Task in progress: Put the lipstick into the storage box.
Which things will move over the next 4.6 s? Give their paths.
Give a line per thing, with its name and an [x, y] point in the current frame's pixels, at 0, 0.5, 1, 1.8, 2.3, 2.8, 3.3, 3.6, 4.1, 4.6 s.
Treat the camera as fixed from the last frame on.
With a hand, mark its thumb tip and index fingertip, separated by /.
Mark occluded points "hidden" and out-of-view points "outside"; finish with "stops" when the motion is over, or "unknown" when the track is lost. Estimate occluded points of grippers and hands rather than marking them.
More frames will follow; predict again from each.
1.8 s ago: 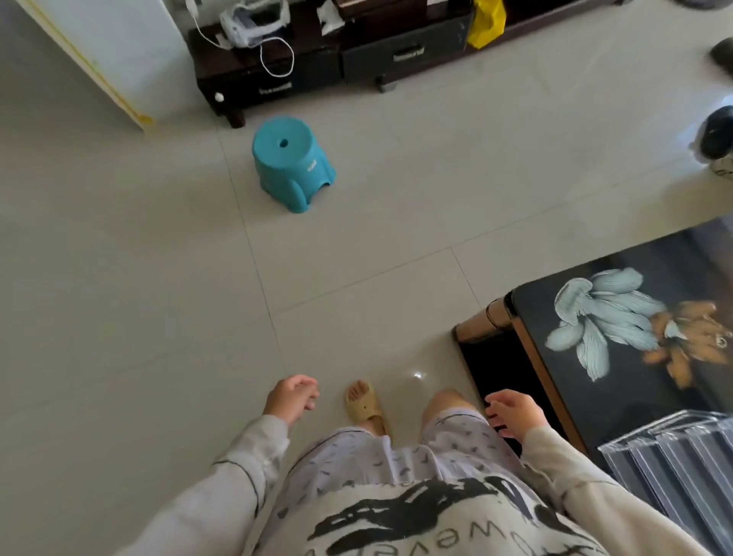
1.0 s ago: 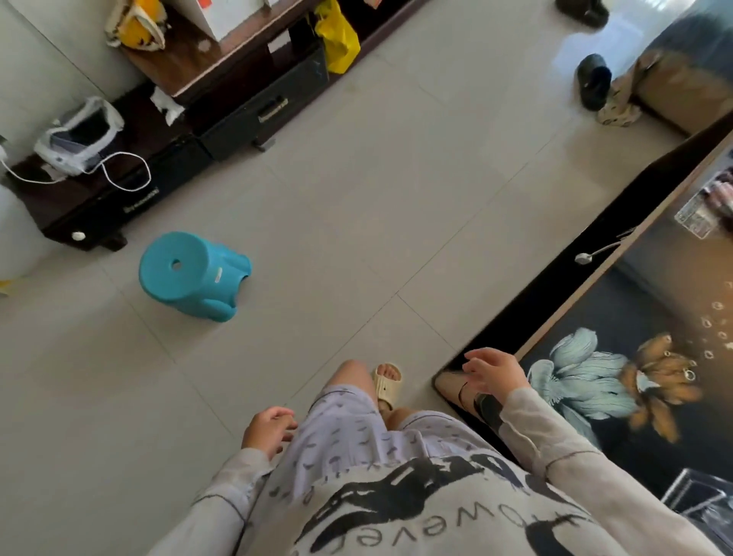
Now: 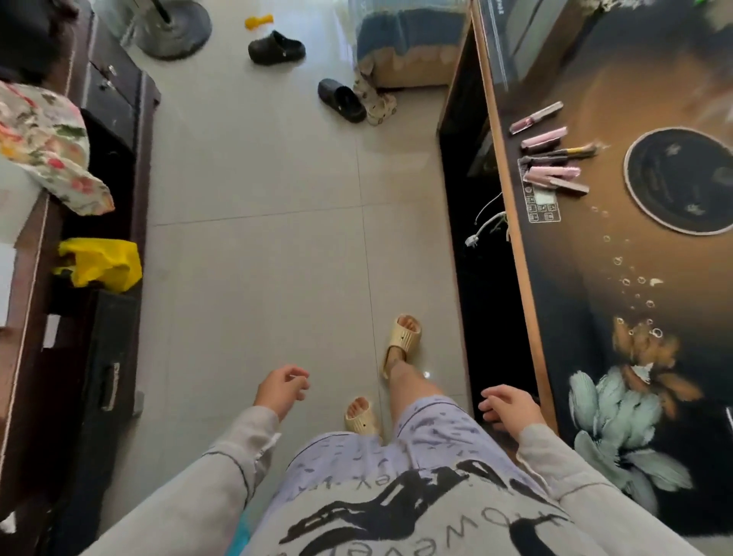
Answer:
square lip gloss with silver cap: [536, 117] [536, 117] [536, 117] [536, 117] [536, 117] [535, 122] [525, 109] [480, 86] [488, 104] [495, 216]
square lip gloss with silver cap: [557, 183] [557, 183] [557, 183] [557, 183] [557, 183] [553, 188] [538, 193] [506, 196] [441, 223] [349, 272]
left hand: [299, 382]/[309, 376] [310, 286]/[318, 283] [336, 140]/[345, 140] [416, 100]/[418, 110] [497, 92]/[493, 103] [542, 120]/[533, 112] [529, 107]/[524, 109] [478, 81]/[476, 87] [485, 98]/[485, 105] [499, 207]/[496, 214]
right hand: [495, 402]/[481, 398] [477, 240]/[465, 241] [467, 203]/[459, 199] [494, 201]/[492, 192] [528, 186]/[519, 189] [565, 182]/[559, 195] [546, 182]/[544, 194] [503, 188]/[499, 196] [438, 217]/[437, 217] [350, 264]/[348, 266]

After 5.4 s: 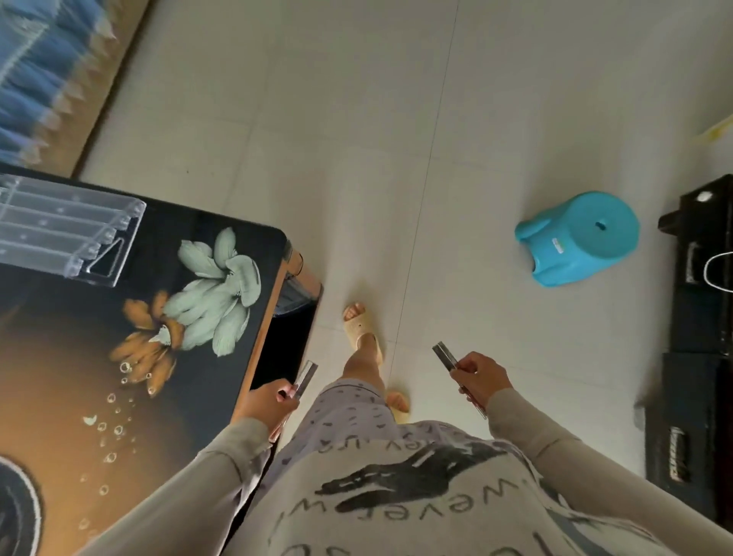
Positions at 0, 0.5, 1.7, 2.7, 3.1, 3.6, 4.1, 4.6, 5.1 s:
square lip gloss with silver cap: [294, 394] [299, 237] [238, 154] [172, 113] [173, 119] [119, 154] [32, 187] outside outside
square lip gloss with silver cap: [456, 370] [464, 269] [307, 46] [94, 18] [62, 55] [34, 94] outside outside outside
left hand: [296, 396]/[295, 397] [296, 239]/[296, 246] [245, 160]/[250, 159] [180, 104]/[185, 112] [182, 107]/[183, 111] [123, 147]/[130, 156] [25, 182]/[41, 196] outside outside
right hand: [453, 374]/[456, 373] [462, 266]/[463, 272] [309, 46]/[308, 46] [98, 20]/[90, 13] [66, 53]/[61, 51] [36, 87]/[38, 91] outside outside outside

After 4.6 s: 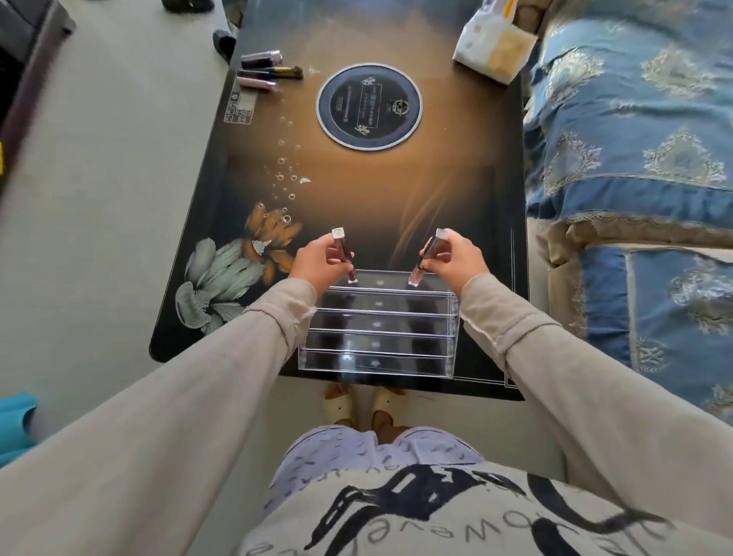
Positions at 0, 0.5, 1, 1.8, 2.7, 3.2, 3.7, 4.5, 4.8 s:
square lip gloss with silver cap: [345, 256] [345, 271] [348, 271] [348, 270] [348, 270] [348, 270] [348, 270] hidden hidden
square lip gloss with silver cap: [427, 257] [424, 269] [421, 271] [420, 276] [419, 275] [419, 275] [419, 275] hidden hidden
left hand: [348, 267]/[346, 253] [348, 283]/[348, 272] [349, 282]/[354, 269] [331, 302]/[329, 269] [243, 423]/[252, 421] outside/[281, 554] outside outside outside
right hand: [425, 264]/[426, 249] [423, 276]/[421, 266] [418, 277]/[415, 267] [420, 286]/[416, 265] [441, 454]/[439, 451] [406, 406]/[400, 415] [289, 441]/[286, 438] [198, 436]/[201, 436] [112, 382]/[110, 383]

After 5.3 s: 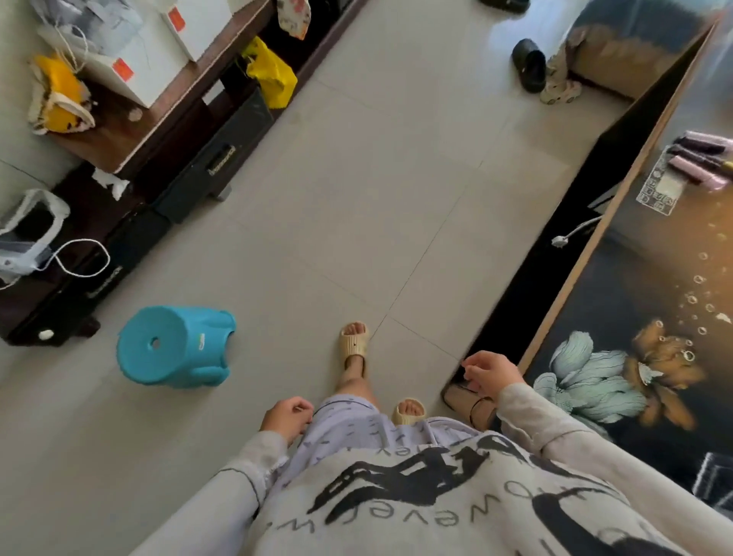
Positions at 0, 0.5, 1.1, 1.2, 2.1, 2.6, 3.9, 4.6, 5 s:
pink lipstick tube: [710, 140] [710, 140] [710, 140] [710, 140] [710, 140] [710, 140] [706, 127] [673, 37] [708, 78]
pink lipstick tube: [698, 172] [698, 172] [698, 172] [698, 172] [698, 172] [698, 172] [679, 174] [601, 148] [541, 127]
left hand: [304, 415]/[313, 415] [319, 211]/[327, 211] [384, 163]/[392, 163] [396, 142]/[403, 142] [571, 26]/[579, 26] [622, 57]/[628, 57] [702, 127]/[693, 128] [670, 51]/[662, 44] [702, 95]/[702, 77]
right hand: [469, 371]/[460, 368] [479, 347]/[472, 338] [552, 188]/[541, 193] [563, 172]/[551, 176] [585, 157]/[584, 149] [649, 154]/[658, 140] [686, 167]/[680, 178] [605, 141]/[597, 149] [552, 130]/[538, 128]

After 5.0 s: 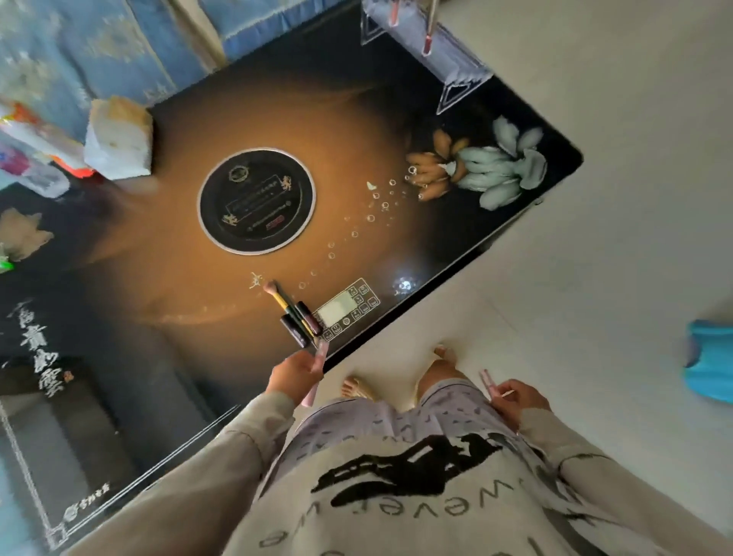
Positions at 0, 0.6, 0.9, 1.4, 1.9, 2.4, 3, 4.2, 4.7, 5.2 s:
pink lipstick tube: [315, 373] [463, 334] [521, 297] [611, 183] [642, 128] [647, 123] [597, 17] [570, 6] [516, 1] outside
pink lipstick tube: [496, 397] [635, 409] [680, 365] [722, 303] outside outside [681, 6] outside outside outside
left hand: [318, 360]/[318, 378] [467, 336]/[457, 334] [517, 301]/[521, 298] [614, 180]/[600, 188] [643, 126]/[628, 137] [645, 116]/[636, 136] [590, 18]/[593, 24] [555, 16]/[579, 5] [499, 8]/[521, 4] [486, 10]/outside
right hand: [485, 388]/[492, 400] [628, 405]/[625, 402] [677, 363]/[671, 362] [722, 296]/[713, 305] outside outside [683, 7]/[682, 13] outside outside outside

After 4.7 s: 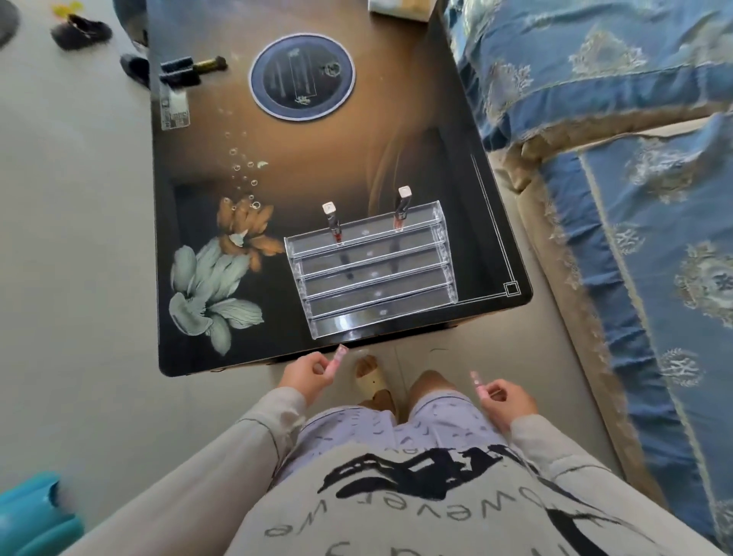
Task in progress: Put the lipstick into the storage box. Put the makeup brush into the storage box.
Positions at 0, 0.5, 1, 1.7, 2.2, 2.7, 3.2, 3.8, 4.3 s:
pink lipstick tube: [332, 367] [336, 332] [324, 250] [336, 254] [339, 250] stops
pink lipstick tube: [482, 392] [460, 317] [418, 228] [409, 233] stops
left hand: [344, 350]/[329, 376] [340, 322]/[339, 331] [337, 249]/[332, 248] [343, 251]/[339, 253] [343, 248]/[342, 250] [348, 253]/[343, 246] [316, 346]/[321, 344] [294, 422]/[300, 415] [386, 551]/[387, 541]
right hand: [472, 384]/[479, 401] [454, 319]/[457, 324] [408, 236]/[413, 227] [404, 233]/[401, 231] [399, 239]/[397, 236] [402, 243]/[399, 230] [451, 306]/[444, 303] [463, 343]/[457, 344] [392, 369]/[388, 373]

